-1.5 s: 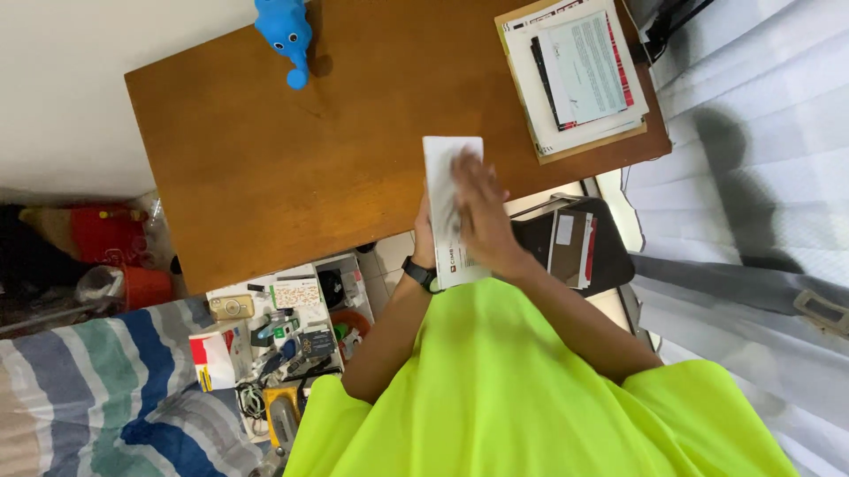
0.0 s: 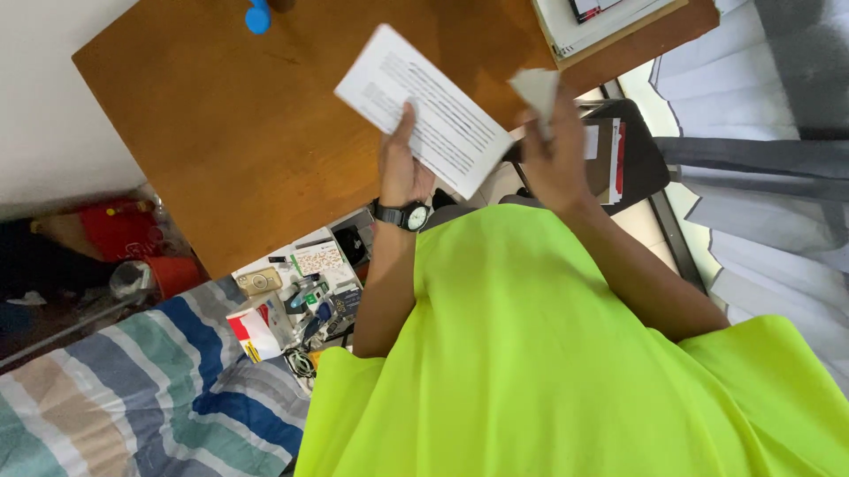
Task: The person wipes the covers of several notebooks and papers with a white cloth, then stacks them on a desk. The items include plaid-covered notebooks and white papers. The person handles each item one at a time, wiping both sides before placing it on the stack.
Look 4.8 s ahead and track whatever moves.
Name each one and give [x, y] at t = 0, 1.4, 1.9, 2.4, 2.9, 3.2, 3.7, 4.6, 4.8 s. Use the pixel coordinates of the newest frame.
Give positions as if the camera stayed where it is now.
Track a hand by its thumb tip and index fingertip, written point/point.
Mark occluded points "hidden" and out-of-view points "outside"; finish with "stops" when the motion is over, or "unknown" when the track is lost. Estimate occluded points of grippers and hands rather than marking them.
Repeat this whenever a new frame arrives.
white envelope with printed text: [424, 111] [452, 116] [450, 118] [440, 111] [455, 120] [450, 117] [452, 112] [408, 126] [389, 128]
white cloth: [536, 94] [449, 142] [459, 125] [518, 102] [416, 130] [473, 117] [535, 115] [441, 125] [446, 113]
left hand: [406, 103]/[417, 93] [399, 77]/[446, 71] [394, 76]/[443, 73] [380, 77]/[425, 67] [397, 73]/[435, 89] [386, 71]/[436, 74] [391, 62]/[435, 59] [352, 88]/[387, 88] [327, 85]/[357, 88]
right hand: [517, 114]/[516, 85] [467, 160]/[453, 123] [469, 152]/[454, 106] [506, 126]/[513, 121] [419, 155]/[408, 110] [477, 140]/[468, 98] [520, 130]/[509, 119] [450, 136]/[436, 105] [447, 113]/[448, 103]

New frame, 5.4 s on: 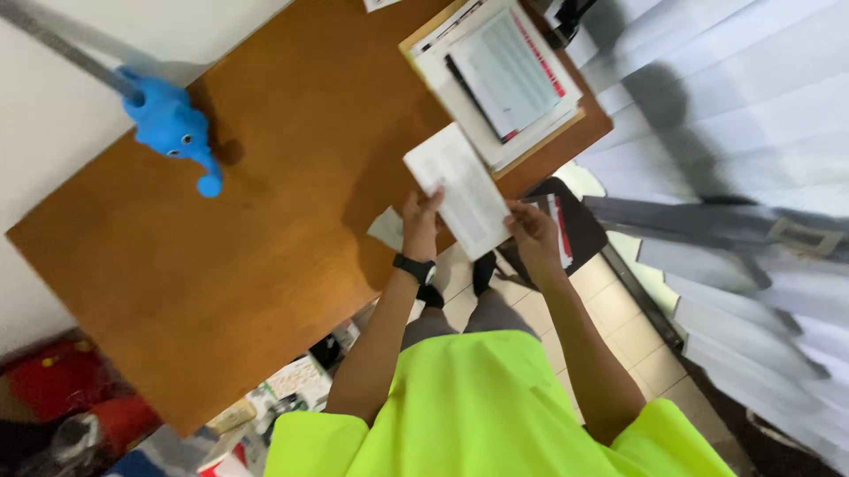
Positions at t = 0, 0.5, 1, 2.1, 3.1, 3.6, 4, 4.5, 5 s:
white envelope with printed text: [460, 189] [501, 85] stops
white cloth: [387, 228] [387, 228] [387, 228] [387, 228] [387, 228] [387, 228] [387, 230] [344, 305] [405, 348]
brown and white window envelope: [548, 223] [548, 223] [548, 223] [526, 231] [529, 307] [428, 322] [383, 311] [371, 285] [389, 260]
left hand: [443, 185]/[428, 178] [514, 131]/[490, 118] [513, 174]/[507, 159] [542, 272]/[527, 259] [526, 318]/[509, 306] [412, 330]/[409, 318] [353, 315]/[357, 305] [312, 292]/[339, 275] [345, 263]/[377, 254]
right hand: [507, 217]/[506, 205] [546, 103]/[543, 91] [582, 167]/[580, 157] [540, 264]/[554, 257] [567, 317]/[564, 308] [462, 298]/[456, 283] [399, 242]/[386, 237] [363, 309]/[348, 307] [436, 335]/[407, 343]

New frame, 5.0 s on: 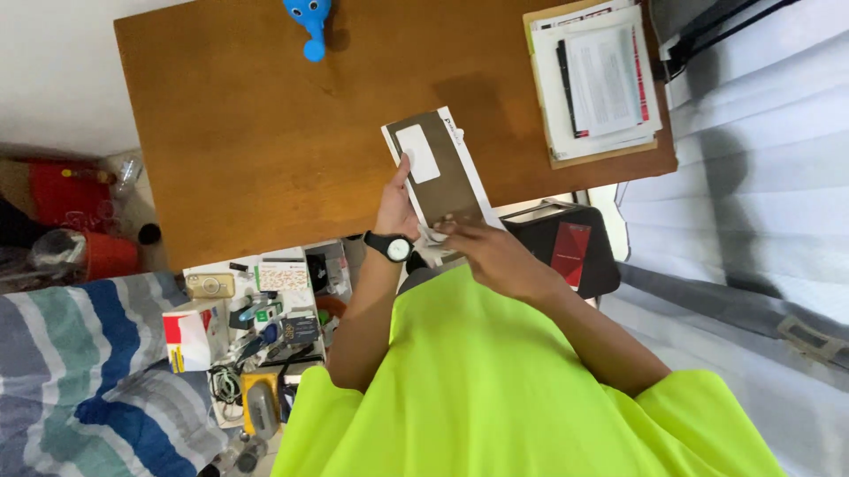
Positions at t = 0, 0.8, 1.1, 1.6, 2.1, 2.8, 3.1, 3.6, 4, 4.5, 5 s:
white cloth: [432, 245] [464, 165] [444, 195] [465, 217] [486, 164] [453, 180] [460, 180] [466, 208] [470, 224] [420, 167] [434, 152]
brown and white window envelope: [440, 182] [480, 197] [454, 185] [426, 166] [474, 180] [444, 192] [447, 194] [449, 175] [407, 177] [410, 189] [401, 188]
left hand: [414, 150]/[443, 158] [458, 158]/[482, 171] [427, 163]/[456, 169] [399, 148]/[426, 153] [474, 159]/[464, 141] [406, 149]/[473, 142] [413, 153]/[482, 154] [396, 171]/[427, 177] [406, 179]/[404, 177] [403, 204]/[412, 199] [391, 197]/[396, 196]
right hand: [465, 246]/[438, 239] [488, 181]/[467, 162] [474, 216]/[447, 196] [492, 238]/[464, 221] [475, 193]/[472, 172] [468, 228]/[452, 196] [457, 235]/[453, 198] [474, 211]/[482, 200] [462, 196]/[472, 193] [409, 210]/[410, 170] [439, 178]/[428, 155]

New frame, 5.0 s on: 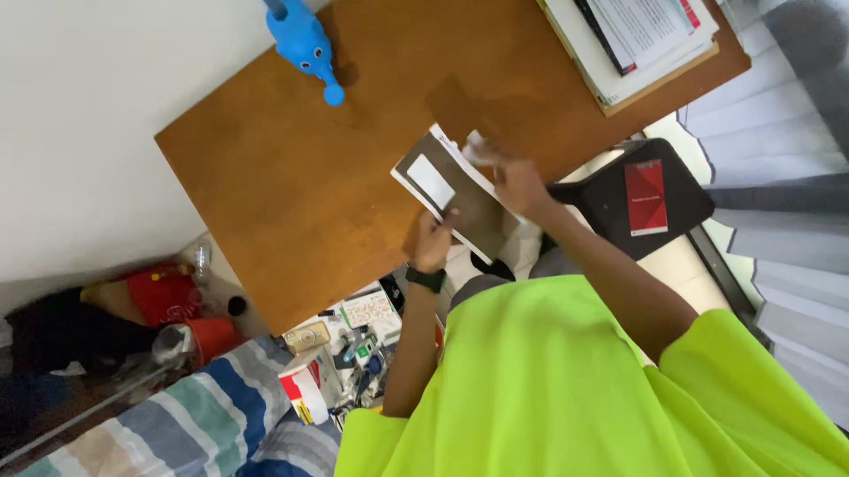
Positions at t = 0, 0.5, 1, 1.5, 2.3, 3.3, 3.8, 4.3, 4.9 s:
white cloth: [476, 148] [490, 153] [503, 156] [503, 156] [503, 156] [503, 156] [503, 156] [503, 156] [495, 148]
brown and white window envelope: [454, 195] [503, 153] [616, 20] [621, 12] stops
red leaflet with white back: [646, 197] [646, 197] [646, 197] [646, 197] [646, 197] [647, 194] [658, 200] [592, 259] [456, 232]
left hand: [450, 208]/[454, 205] [503, 165]/[500, 155] [603, 60]/[578, 43] [611, 86]/[599, 61] [554, 303]/[555, 294] [639, 241]/[626, 224] [650, 233]/[629, 224] [570, 257]/[571, 248] [422, 230]/[453, 213]
right hand: [493, 174]/[475, 155] [559, 173]/[559, 160] [681, 34]/[685, 18] [653, 41]/[673, 9] [633, 271]/[632, 265] [646, 225]/[664, 218] [662, 229]/[663, 230] [611, 273]/[614, 272] [500, 162]/[500, 152]

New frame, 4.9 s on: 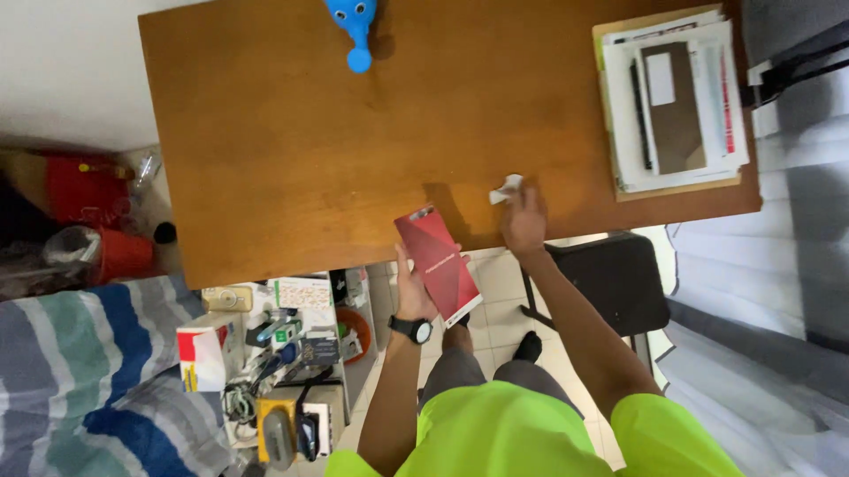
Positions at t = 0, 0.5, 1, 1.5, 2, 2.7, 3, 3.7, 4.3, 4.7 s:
white cloth: [507, 189] [491, 217] [524, 266] [620, 239] [582, 238] [549, 223] [526, 245] [530, 254] [576, 228] [645, 192]
red leaflet with white back: [438, 265] [503, 284] [577, 302] [610, 304] [628, 343] [564, 264] [567, 265] [502, 256] [544, 250] [587, 287]
left hand: [401, 246]/[441, 241] [468, 251]/[504, 238] [533, 258]/[589, 261] [591, 264]/[584, 251] [653, 300]/[606, 253] [523, 227]/[577, 213] [532, 220]/[590, 210] [501, 221]/[500, 197] [520, 239]/[471, 203] [557, 284]/[555, 273]
right hand: [506, 206]/[510, 195] [500, 239]/[506, 211] [534, 290]/[534, 247] [629, 266]/[634, 224] [603, 281]/[588, 231] [550, 264]/[556, 222] [535, 268]/[548, 223] [550, 297]/[517, 278] [585, 281]/[588, 263] [625, 239]/[659, 229]

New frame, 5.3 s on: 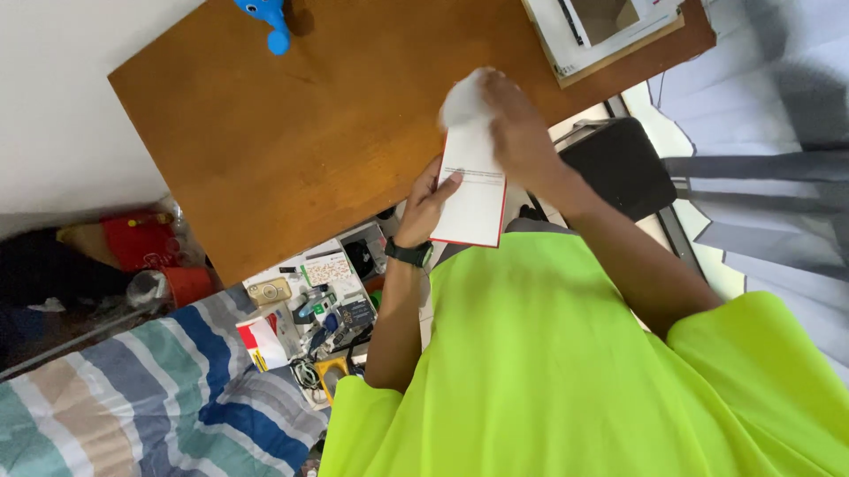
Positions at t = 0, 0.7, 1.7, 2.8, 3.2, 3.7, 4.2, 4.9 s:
white cloth: [464, 101] [450, 166] [470, 137] [443, 137] stops
red leaflet with white back: [474, 176] [427, 148] [413, 145] [573, 9] outside stops
left hand: [459, 173]/[464, 151] [395, 142]/[402, 143] [377, 153]/[389, 145] [562, 45]/[552, 13] [560, 59]/[548, 25] [561, 61]/[549, 25] [528, 168]/[533, 153] [533, 216]/[517, 207]
right hand: [488, 121]/[474, 96] [419, 189]/[422, 156] [455, 145]/[447, 137] [604, 4]/outside [570, 13]/outside [571, 6]/outside [577, 155]/[580, 147] [541, 185]/[556, 161]

